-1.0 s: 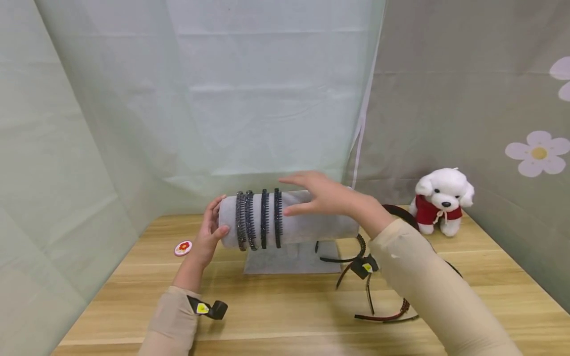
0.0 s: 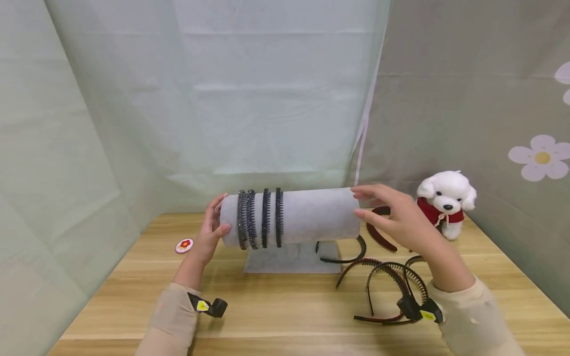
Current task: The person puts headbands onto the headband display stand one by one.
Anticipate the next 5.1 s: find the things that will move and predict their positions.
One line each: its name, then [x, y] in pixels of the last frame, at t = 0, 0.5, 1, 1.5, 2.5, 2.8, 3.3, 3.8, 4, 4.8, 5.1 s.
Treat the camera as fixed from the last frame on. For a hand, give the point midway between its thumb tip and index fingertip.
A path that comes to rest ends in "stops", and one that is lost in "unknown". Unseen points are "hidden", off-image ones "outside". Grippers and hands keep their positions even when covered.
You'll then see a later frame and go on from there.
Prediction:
sparkly dark gray toothed headband: [411, 273] [411, 273] [411, 273] [411, 273] [414, 272] [415, 270] [416, 264] [419, 258] [417, 249] [395, 219] [385, 209]
right hand: [345, 203] [377, 230] [390, 255] [395, 264] [401, 274] [402, 271] [405, 263] [407, 257] [404, 249] [380, 220] [373, 210]

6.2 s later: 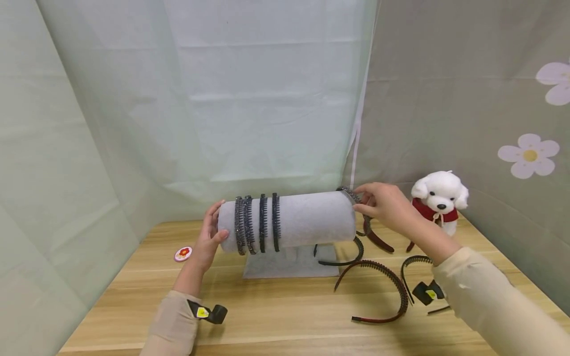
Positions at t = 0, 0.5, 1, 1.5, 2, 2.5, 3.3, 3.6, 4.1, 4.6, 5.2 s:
sparkly dark gray toothed headband: [355, 199] [350, 203] [350, 204] [345, 206] [343, 209] [342, 212] [334, 216] [329, 216] [321, 217] [314, 218] [304, 217]
right hand: [345, 200] [339, 205] [339, 206] [334, 207] [332, 205] [328, 217] [319, 214] [313, 213] [305, 211] [298, 209] [288, 206]

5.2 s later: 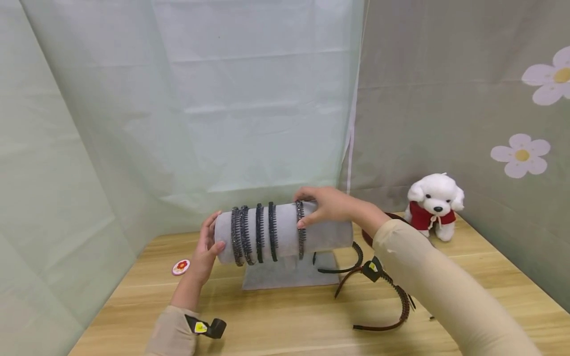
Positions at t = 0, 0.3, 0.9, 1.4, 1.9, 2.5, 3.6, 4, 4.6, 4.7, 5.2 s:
sparkly dark gray toothed headband: [301, 224] [296, 226] [290, 227] stops
black toothed headband: [360, 257] [360, 257] [360, 257] [360, 257] [360, 257] [360, 257] [360, 257] [360, 253] [359, 251] [359, 251] [360, 244]
right hand: [285, 214] [280, 214] [273, 215] [274, 212] [300, 205] [338, 206] [352, 238] [348, 248] [347, 250] [348, 250] [351, 246]

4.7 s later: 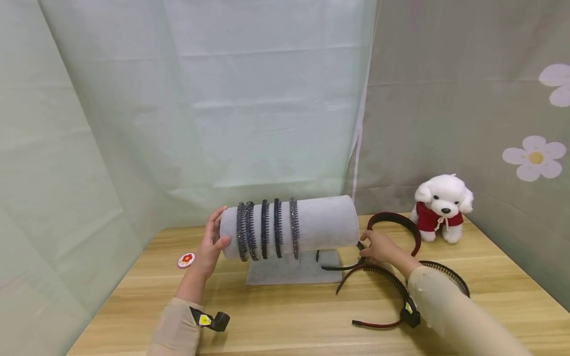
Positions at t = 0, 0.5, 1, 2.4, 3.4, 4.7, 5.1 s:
black toothed headband: [363, 251] [365, 245] [371, 238] [372, 205] [349, 215] [345, 218] [343, 218]
right hand: [352, 249] [355, 245] [360, 237] [365, 214] [342, 224] [331, 222] [329, 224]

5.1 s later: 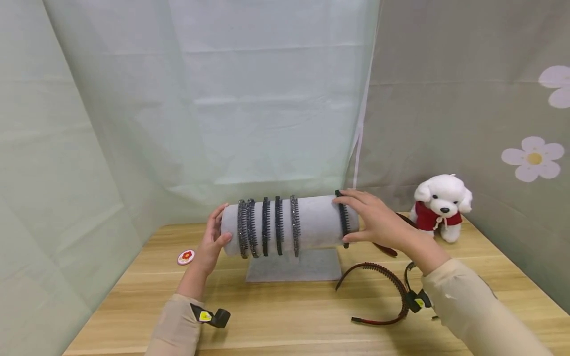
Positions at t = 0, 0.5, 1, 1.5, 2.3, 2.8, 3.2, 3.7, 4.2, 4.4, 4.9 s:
black toothed headband: [344, 217] [337, 218] [329, 219] [323, 221] [313, 222] stops
right hand: [329, 222] [323, 221] [314, 219] [308, 218] [297, 216] [293, 215] [298, 213] [325, 222] [352, 238] [362, 244] [374, 259]

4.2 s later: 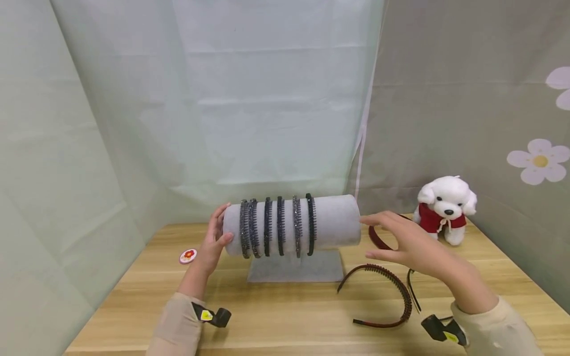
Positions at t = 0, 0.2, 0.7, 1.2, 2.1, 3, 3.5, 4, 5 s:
reddish-brown toothed headband: [399, 283] [399, 283] [399, 283] [399, 283] [401, 282] [406, 272] [406, 257] [399, 234] [374, 205]
right hand: [354, 239] [364, 245] [376, 261] [380, 271] [382, 277] [384, 270] [385, 258] [379, 235] [358, 205]

